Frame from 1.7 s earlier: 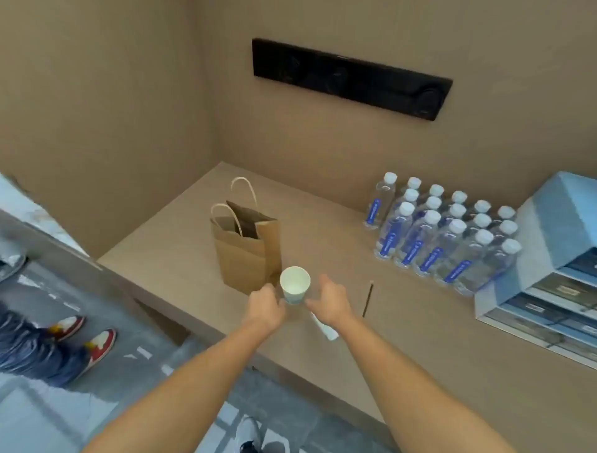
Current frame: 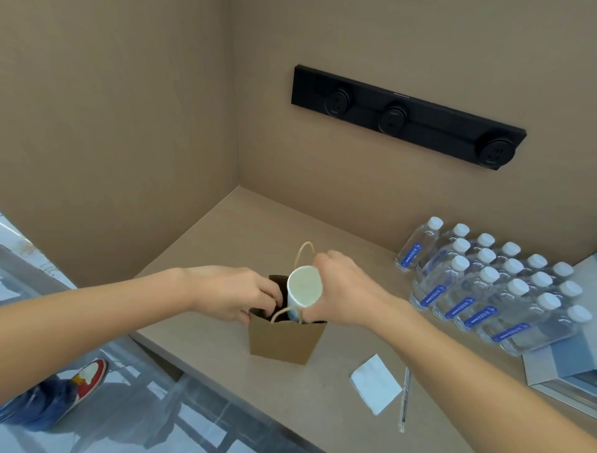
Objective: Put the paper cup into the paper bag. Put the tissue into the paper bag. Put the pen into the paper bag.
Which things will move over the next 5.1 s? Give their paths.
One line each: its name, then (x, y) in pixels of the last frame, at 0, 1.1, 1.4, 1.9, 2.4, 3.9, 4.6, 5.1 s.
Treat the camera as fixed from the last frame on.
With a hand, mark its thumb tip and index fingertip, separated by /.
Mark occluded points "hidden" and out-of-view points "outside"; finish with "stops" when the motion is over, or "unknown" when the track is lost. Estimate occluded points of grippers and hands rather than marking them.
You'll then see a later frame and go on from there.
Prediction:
white paper cup: (304, 290) (294, 318) (291, 326) (291, 326) (291, 326) (291, 326) (291, 326) hidden
white tissue: (376, 384) (376, 384) (376, 384) (364, 373) (314, 268) hidden hidden hidden
thin black pen: (405, 399) (405, 399) (405, 399) (405, 399) (405, 399) (397, 382) (328, 272) (310, 292)
brown paper bag: (285, 329) (293, 330) (300, 330) stops
left hand: (247, 319)/(267, 311) (259, 334)/(258, 314) (270, 339)/(261, 320) (268, 345)/(260, 324) (273, 342)/(265, 320) (281, 337)/(271, 316) (277, 338)/(265, 318) (276, 335)/(264, 313)
right hand: (300, 314)/(318, 281) (282, 308)/(280, 314) (379, 292)/(369, 289) (373, 353)/(369, 354) (329, 273)/(323, 262) (398, 395)/(397, 395) (322, 289)/(320, 292) (328, 289)/(320, 285)

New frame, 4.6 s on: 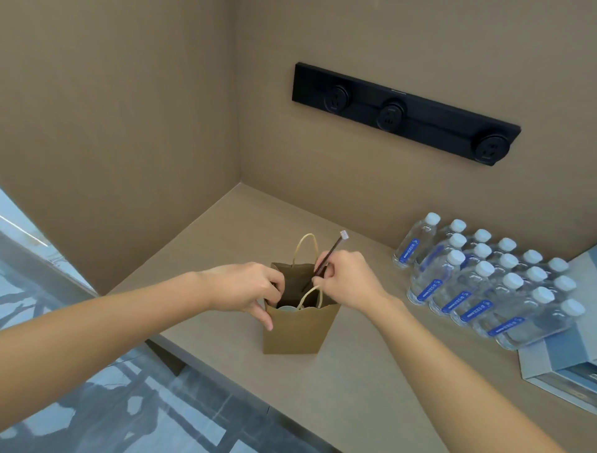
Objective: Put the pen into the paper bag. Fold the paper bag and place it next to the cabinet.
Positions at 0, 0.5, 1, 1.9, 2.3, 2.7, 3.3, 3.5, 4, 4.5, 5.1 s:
thin black pen: (325, 261) (307, 281) hidden hidden hidden hidden hidden hidden hidden hidden hidden
brown paper bag: (298, 316) (298, 315) (297, 317) (295, 326) (394, 353) outside outside outside outside outside outside
left hand: (275, 323)/(264, 305) (274, 321)/(263, 301) (284, 311)/(291, 294) (288, 308)/(292, 303) (394, 330)/(393, 330) outside outside outside outside outside outside
right hand: (319, 278)/(318, 281) (325, 278)/(317, 274) (320, 317)/(312, 298) (314, 316)/(315, 315) (416, 346)/(415, 353) outside outside outside outside outside outside

